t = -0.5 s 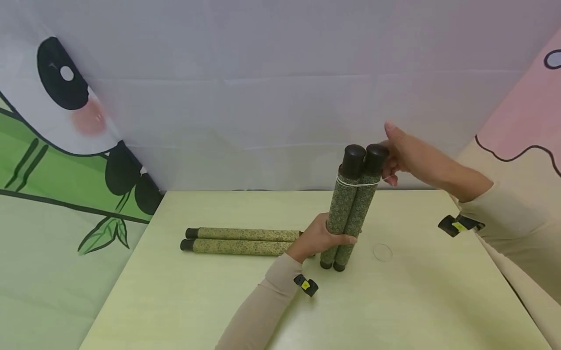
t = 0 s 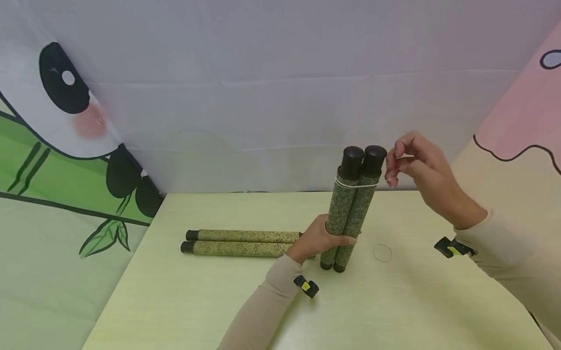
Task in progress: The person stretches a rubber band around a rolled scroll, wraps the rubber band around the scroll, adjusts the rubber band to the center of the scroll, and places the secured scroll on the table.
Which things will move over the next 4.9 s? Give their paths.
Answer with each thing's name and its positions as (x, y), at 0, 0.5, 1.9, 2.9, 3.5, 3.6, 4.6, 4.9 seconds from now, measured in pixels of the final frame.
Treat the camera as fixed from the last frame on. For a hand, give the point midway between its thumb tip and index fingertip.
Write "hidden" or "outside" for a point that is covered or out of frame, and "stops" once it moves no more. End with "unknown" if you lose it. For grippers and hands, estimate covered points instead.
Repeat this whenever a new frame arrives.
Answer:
gray-green rolled scroll: (349, 214) (348, 213) (347, 216) (343, 211) (338, 214) (337, 216) (341, 228) (339, 228)
white rubber band: (357, 186) (357, 186) (355, 190) (347, 175) (340, 158) (338, 158) (341, 169) (339, 169)
left hand: (347, 232) (346, 232) (347, 234) (343, 235) (342, 233) (341, 233) (345, 243) (343, 243)
right hand: (389, 163) (375, 186) (375, 185) (353, 180) (346, 167) (344, 167) (327, 157) (322, 160)

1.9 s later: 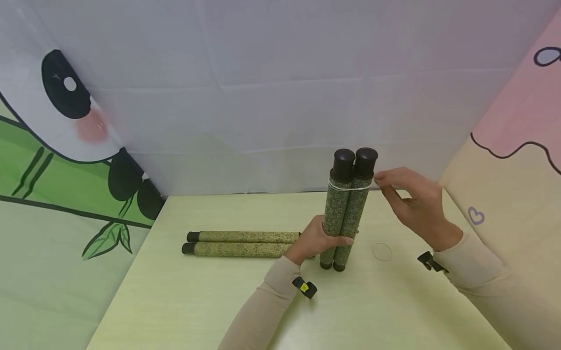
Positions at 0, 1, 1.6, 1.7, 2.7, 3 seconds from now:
gray-green rolled scroll: (345, 215) (341, 210) (336, 213) (335, 215) (339, 227) (337, 227)
white rubber band: (350, 189) (343, 174) (337, 157) (334, 157) (339, 168) (336, 169)
right hand: (370, 183) (349, 178) (342, 166) (341, 166) (324, 156) (320, 160)

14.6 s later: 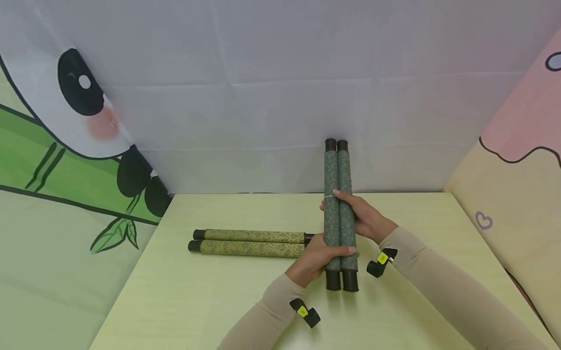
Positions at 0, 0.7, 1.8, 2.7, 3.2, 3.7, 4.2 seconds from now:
white rubber band: (333, 195) (340, 200) (337, 206) (339, 206) (337, 209) (343, 213) (342, 209)
left hand: (345, 242) (346, 246) (343, 243) (345, 246) (345, 249) (342, 254) (315, 231)
right hand: (323, 191) (324, 183) (320, 203) (324, 193) (325, 200) (343, 188) (352, 190)

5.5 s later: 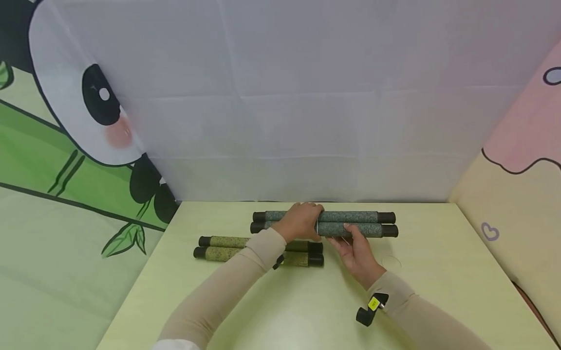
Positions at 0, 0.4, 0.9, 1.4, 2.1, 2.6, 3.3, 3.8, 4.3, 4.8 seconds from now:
gray-green rolled scroll: (323, 224) (319, 223) (294, 213) (276, 213) (270, 214) (270, 215) (268, 219) stops
white rubber band: (317, 227) (312, 225) (288, 215) (272, 213) (268, 215) (266, 216) (264, 219) stops
left hand: (314, 224) (309, 223) (286, 213) (270, 213) (265, 214) (263, 216) (262, 217) (276, 228) (273, 249) (268, 252)
right hand: (338, 222) (332, 225) (344, 232) (352, 223) (357, 224) (362, 225) (363, 235) (365, 238) (363, 239) (360, 243)

